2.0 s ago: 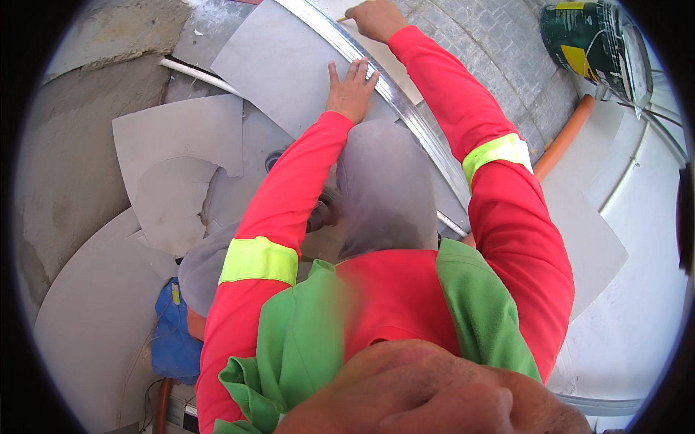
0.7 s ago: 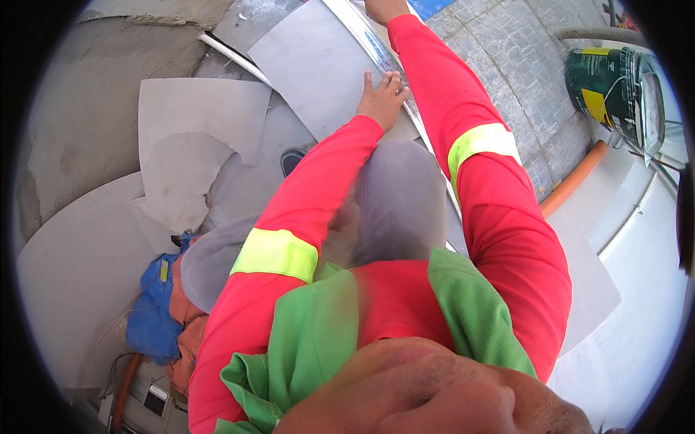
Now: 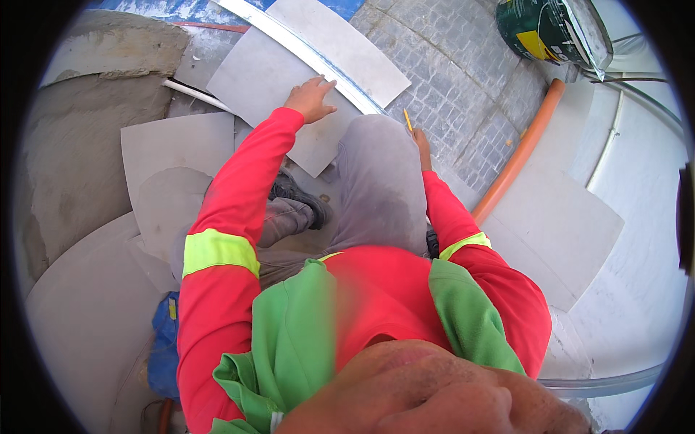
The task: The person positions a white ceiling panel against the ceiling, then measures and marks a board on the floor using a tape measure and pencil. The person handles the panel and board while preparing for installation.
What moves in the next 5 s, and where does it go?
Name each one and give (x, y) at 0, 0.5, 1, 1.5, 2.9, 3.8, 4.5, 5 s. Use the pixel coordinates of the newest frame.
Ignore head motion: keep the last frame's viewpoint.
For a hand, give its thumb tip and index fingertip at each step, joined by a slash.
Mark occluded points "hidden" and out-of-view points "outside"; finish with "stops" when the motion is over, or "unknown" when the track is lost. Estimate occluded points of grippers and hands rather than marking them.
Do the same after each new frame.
square white panel: (299, 74) (299, 74) (299, 74) (299, 74) (315, 89) (297, 62) (262, 61) (288, 51)
long metal straightedge: (331, 72) (444, 58) outside stops
yellow pencil: (408, 119) (470, 99) (466, 78) outside hidden hidden hidden hidden
left hand: (331, 110)/(331, 84) (413, 330)/(458, 315) (153, 142)/(148, 118) (216, 146)/(202, 122) (185, 161)/(171, 138) (146, 129)/(151, 120) (136, 134)/(152, 124) (172, 103)/(190, 92)
right hand: (407, 136)/(408, 130) (446, 115)/(462, 107) (452, 119)/(449, 95) (520, 335)/(517, 348) (372, 53)/(391, 37) outside (379, 11)/(356, 18) (414, 39)/(411, 32)

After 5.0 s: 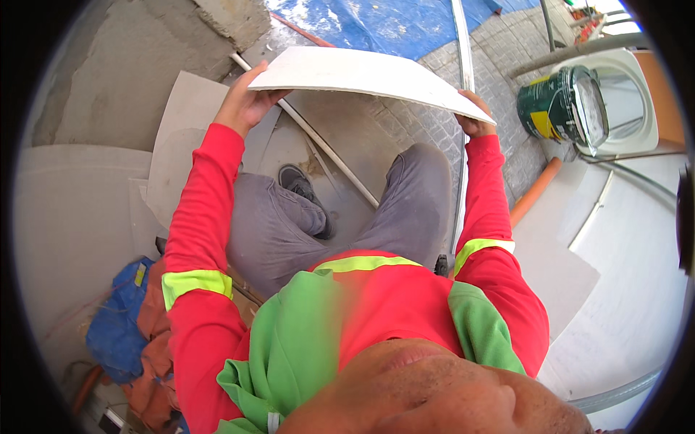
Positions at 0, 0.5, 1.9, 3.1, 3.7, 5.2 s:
square white panel: (364, 72) (378, 83) (287, 65) (276, 82) (374, 110) (338, 115)
left hand: (263, 63)/(278, 64) (285, 67)/(312, 69) (173, 58)/(180, 60) (167, 69)/(176, 66) (254, 25)/(259, 14) (285, 128)/(279, 125)
right hand: (454, 98)/(453, 92) (474, 106)/(466, 105) (396, 40)/(387, 32) (371, 0)/outside (397, 42)/(393, 55) (395, 96)/(404, 104)

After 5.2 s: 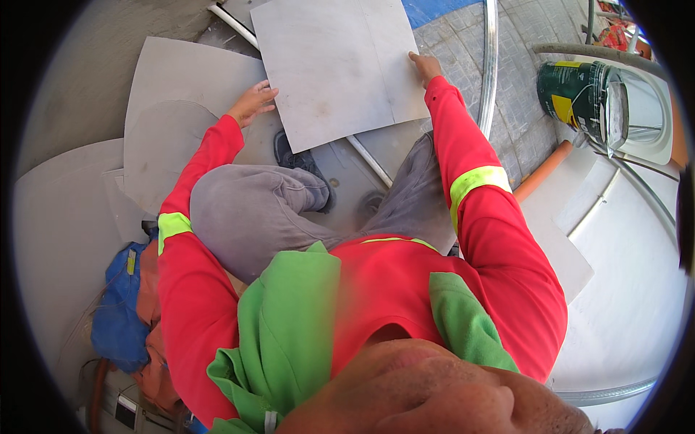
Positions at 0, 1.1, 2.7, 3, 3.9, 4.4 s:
square white panel: (339, 71) (370, 55) (329, 127) stops
white panel offcut with curved cutout: (195, 76) (195, 76) (195, 76) (195, 76) (174, 99) (156, 114)
left hand: (277, 88)/(268, 83) (298, 37)/(281, 20) (224, 141)/(218, 107) (231, 115)/(232, 84) (118, 142)/(112, 140) (154, 169)/(144, 122)
right hand: (406, 53)/(414, 61) (421, 101)/(408, 104) (428, 135)/(430, 136) (430, 143)/(430, 144) (467, 124)/(466, 127) (457, 72)/(458, 71)

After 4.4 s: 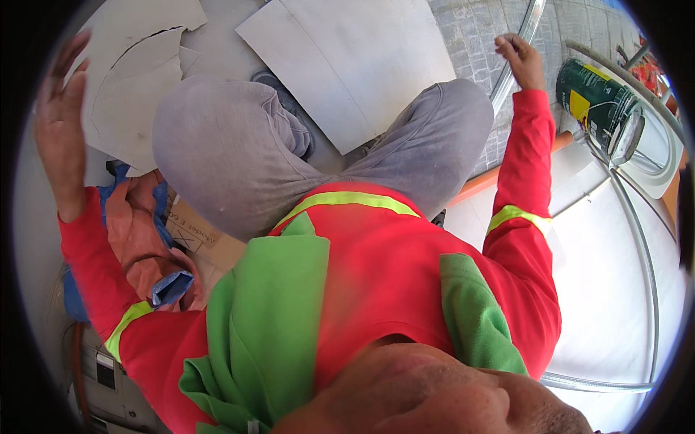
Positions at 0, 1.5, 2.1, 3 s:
right hand: (500, 38)/(498, 37) (491, 269)/(483, 252) (444, 197)/(437, 177) (467, 188)/(459, 174)

